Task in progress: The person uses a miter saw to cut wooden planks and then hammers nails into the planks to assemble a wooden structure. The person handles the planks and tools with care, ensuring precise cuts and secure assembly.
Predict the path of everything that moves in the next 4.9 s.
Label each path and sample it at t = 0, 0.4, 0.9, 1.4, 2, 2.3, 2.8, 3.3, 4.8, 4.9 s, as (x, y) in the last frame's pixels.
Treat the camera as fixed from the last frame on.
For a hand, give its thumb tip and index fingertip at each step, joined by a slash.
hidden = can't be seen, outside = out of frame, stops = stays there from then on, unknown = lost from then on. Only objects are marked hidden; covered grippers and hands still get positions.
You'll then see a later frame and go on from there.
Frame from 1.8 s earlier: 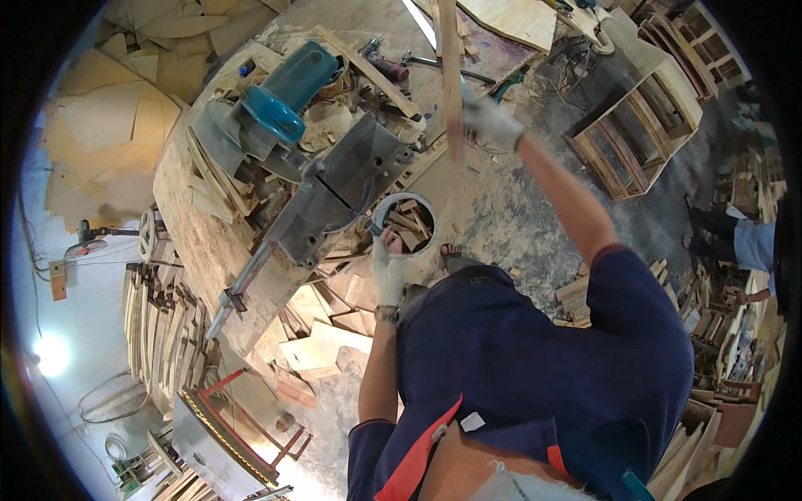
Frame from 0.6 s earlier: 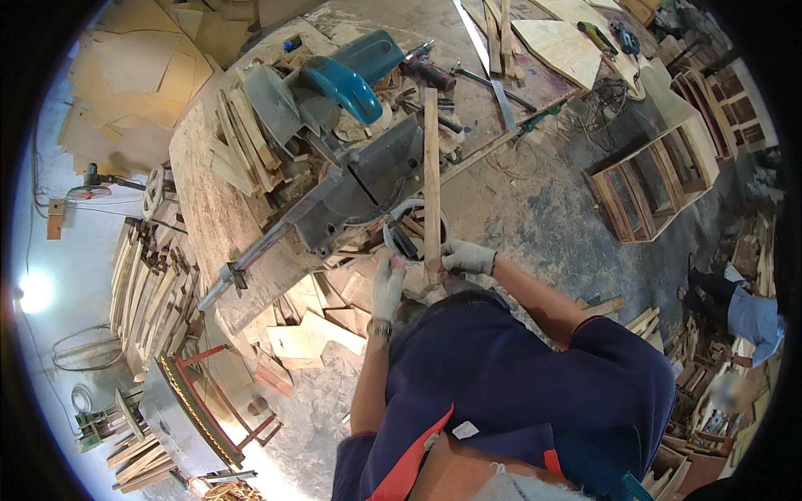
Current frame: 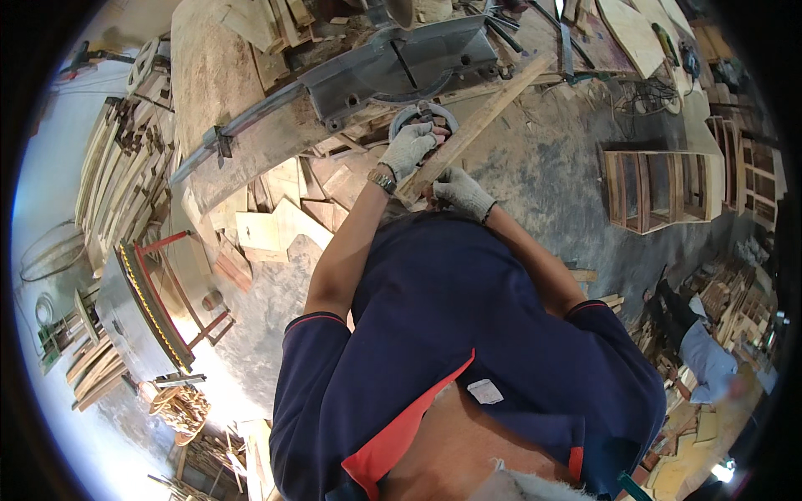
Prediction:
long brownish wooden plank: (476, 128) (440, 75) (356, 65) (343, 70) (332, 77) (331, 75) (335, 152) (361, 285) (594, 110) (593, 107)
teal and gray miter saw: (399, 19) (399, 19) (399, 19) outside (447, 30) (437, 19) outside outside stops
left hand: (441, 138)/(445, 136) (407, 128)/(402, 127) (292, 104)/(289, 97) (276, 112)/(275, 103) (273, 115)/(273, 102) (273, 115)/(272, 102) (318, 215)/(312, 211) (377, 301)/(376, 302) (594, 139)/(575, 110) (589, 139)/(570, 110)
right hand: (428, 189)/(423, 192) (425, 180)/(425, 168) outside outside (485, 97)/(494, 76) (489, 80)/(501, 59) outside (400, 74)/(411, 69) (550, 287)/(555, 283) (552, 286)/(556, 283)

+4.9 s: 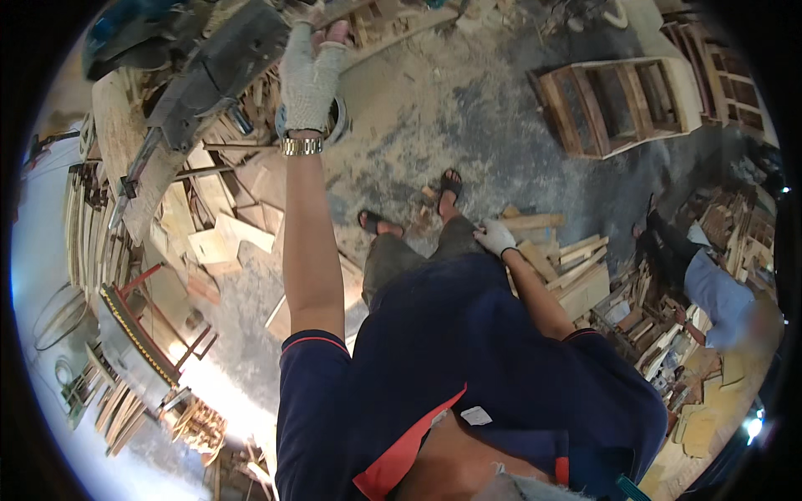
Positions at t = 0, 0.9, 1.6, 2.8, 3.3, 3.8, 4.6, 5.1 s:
long brownish wooden plank: (340, 5) hidden hidden outside outside outside outside outside
small wooden offcut: hidden (427, 190) (368, 188) hidden hidden hidden hidden hidden
left hand: (340, 39)/(323, 25) (395, 249)/(379, 250) (408, 242)/(389, 242) outside outside outside outside outside
right hand: (474, 232)/(482, 227) (428, 199)/(435, 195) (376, 185)/(380, 183) (521, 105)/(527, 113) outside outside outside outside

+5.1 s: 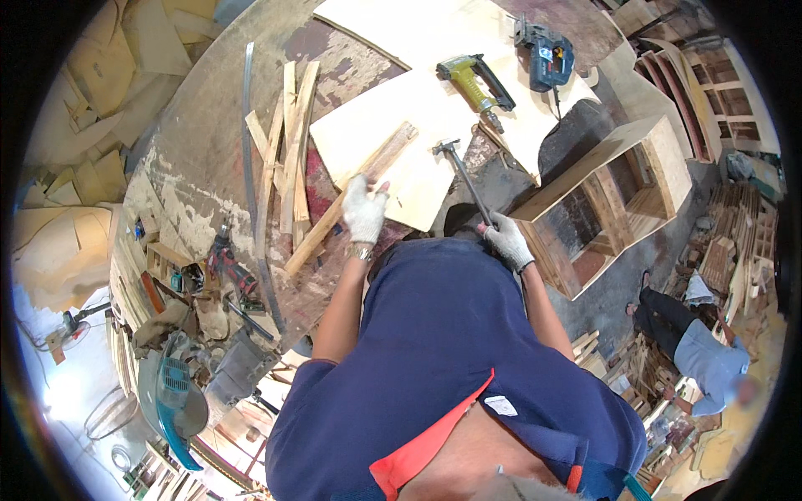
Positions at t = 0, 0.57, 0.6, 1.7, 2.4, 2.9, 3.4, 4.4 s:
wooden plank with a splintered edge: (297, 144) (297, 144) (297, 144) (297, 144) (297, 144) (297, 144) (297, 144) (306, 128)
long brownish wooden plank: (350, 198) (372, 165) (373, 160) (388, 145) (388, 144) (389, 143) (411, 90) (426, 77)
claw hammer: (465, 179) (454, 163) (456, 164) (415, 146) (405, 156) (457, 161) (493, 173) (440, 165)
left hand: (388, 186)/(375, 180) (349, 216)/(342, 217) (352, 212)/(345, 217) (403, 173)/(364, 155) (405, 174)/(365, 153) (371, 213)/(353, 200) (392, 135)/(404, 135) (295, 182)/(284, 177)
right hand: (481, 225)/(486, 228) (462, 194)/(466, 199) (462, 194)/(466, 200) (433, 180)/(438, 178) (430, 184)/(438, 182) (467, 190)/(471, 197) (493, 199)/(494, 213) (457, 190)/(464, 194)

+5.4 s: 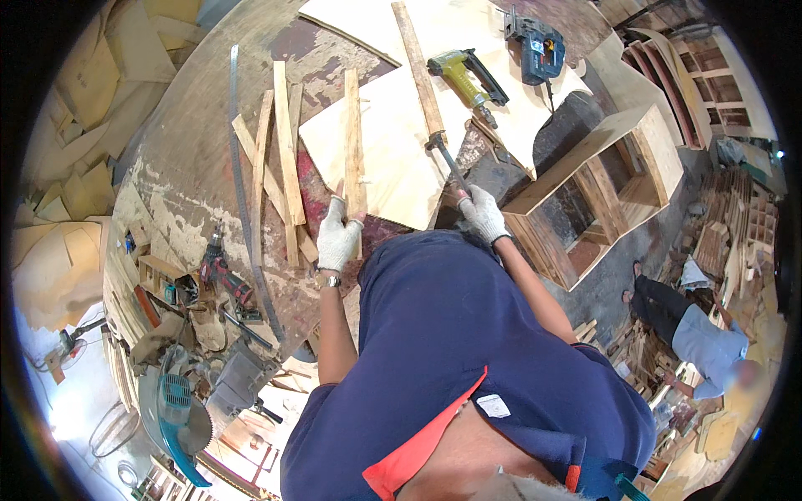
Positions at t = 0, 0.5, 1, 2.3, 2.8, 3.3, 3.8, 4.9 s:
wooden plank with a splintered edge: (353, 157) (326, 174) (298, 115) (337, 100) (366, 104) (369, 103) (364, 110) (341, 99)
claw hammer: (450, 163) (449, 163) (447, 161) (540, 163) (448, 135) (418, 175) (443, 155) (424, 208)
left hand: (359, 212)/(340, 189) (323, 207)/(323, 181) (271, 121)/(259, 112) (316, 26)/(303, 36) (368, 14)/(358, 20) (371, 14)/(366, 25) (363, 31)/(353, 26) (305, 20)/(313, 28)
right hand: (460, 191)/(466, 195) (458, 193)/(465, 198) (463, 189)/(466, 194) (458, 182)/(464, 168) (451, 182)/(455, 179) (433, 191)/(445, 190) (445, 166)/(450, 169) (436, 201)/(434, 186)

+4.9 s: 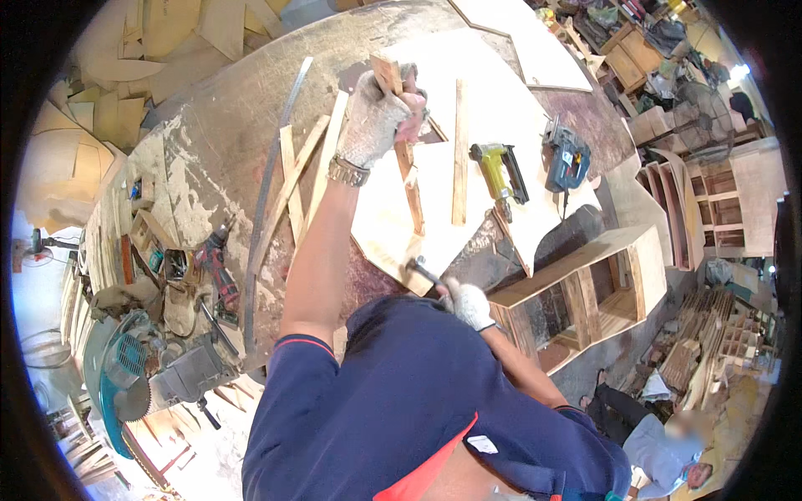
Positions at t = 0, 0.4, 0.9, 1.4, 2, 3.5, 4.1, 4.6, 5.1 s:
wooden plank with a splintered edge: (405, 157) (416, 172) (413, 170) (414, 170) (414, 168) (354, 183) (391, 187) (429, 219) (422, 294)
claw hammer: (429, 276) (564, 282) (574, 227) (445, 222) (474, 223) (453, 193) stops
left hand: (406, 74)/(408, 84) (432, 93)/(416, 91) (422, 81)/(413, 85) (430, 87)/(416, 89) (417, 77)/(419, 76) (303, 123)/(302, 135) (401, 154)/(376, 163) (459, 212)/(444, 203) (486, 298)/(500, 269)
right hand: (441, 273)/(443, 259) (495, 272)/(493, 265) (514, 249)/(516, 237) (450, 249)/(459, 244) (472, 249)/(472, 254) (429, 218)/(439, 210) (429, 240)/(430, 252) (443, 224)/(416, 253) (436, 241)/(443, 260)

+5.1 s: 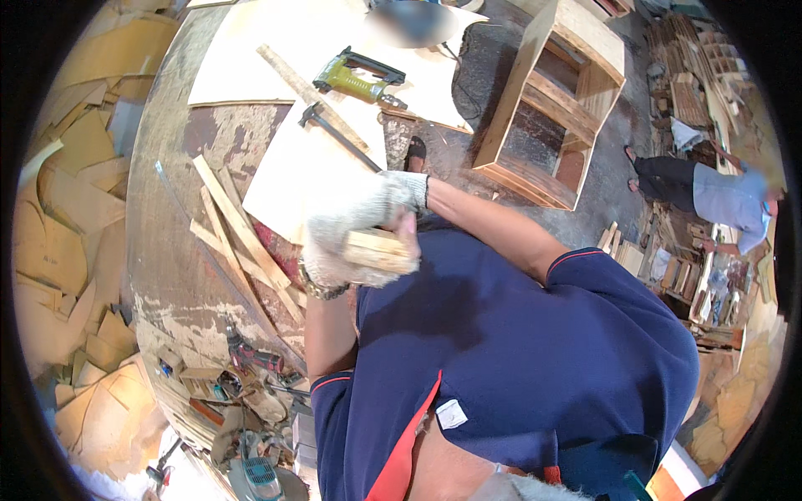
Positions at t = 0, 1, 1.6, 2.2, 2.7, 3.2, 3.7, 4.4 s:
wooden plank with a splintered edge: (376, 248) (427, 220) (295, 254) (282, 255) (261, 246) (237, 254) (367, 176) (385, 109)
left hand: (408, 220)/(391, 187) (519, 263)/(521, 237) (249, 282)/(192, 282) (239, 273)/(180, 280) (208, 254)/(200, 260) (233, 210)/(230, 238) (378, 153)/(360, 153) (385, 213)/(271, 141)
right hand: (363, 183)/(382, 192) (392, 180)/(404, 202) (340, 183)/(362, 201) (344, 187)/(360, 194) (367, 203)/(373, 201) (312, 236)/(303, 188) (369, 209)/(354, 182) (392, 151)/(393, 145)

